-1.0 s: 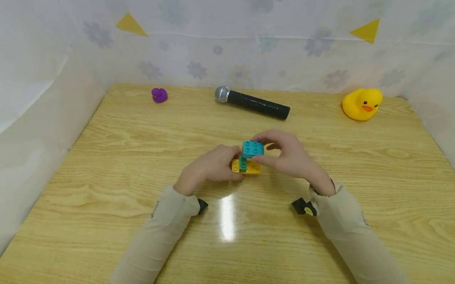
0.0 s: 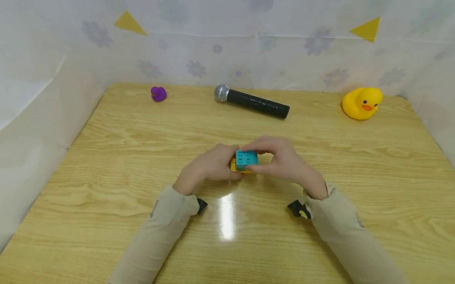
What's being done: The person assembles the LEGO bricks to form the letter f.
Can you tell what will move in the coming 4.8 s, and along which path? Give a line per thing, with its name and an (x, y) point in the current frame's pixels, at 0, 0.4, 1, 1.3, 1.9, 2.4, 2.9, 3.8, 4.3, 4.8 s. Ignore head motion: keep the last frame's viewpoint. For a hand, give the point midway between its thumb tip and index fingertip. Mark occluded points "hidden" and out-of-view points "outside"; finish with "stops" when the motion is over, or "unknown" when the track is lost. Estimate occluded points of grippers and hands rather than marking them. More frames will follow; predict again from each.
teal curved LEGO brick: (247, 159) (250, 154) (249, 158) (250, 158) (250, 159) (250, 160) (250, 157) (252, 146) (249, 133) (249, 134)
yellow, green and red LEGO stack: (242, 170) (243, 168) (240, 170) (240, 169) (239, 169) (239, 169) (238, 167) (244, 159) (245, 152) (244, 152)
left hand: (245, 167) (245, 168) (244, 170) (244, 170) (244, 170) (244, 171) (244, 169) (243, 157) (243, 152) (242, 150)
right hand: (246, 159) (250, 156) (249, 160) (250, 160) (249, 161) (249, 161) (249, 160) (257, 156) (258, 146) (259, 146)

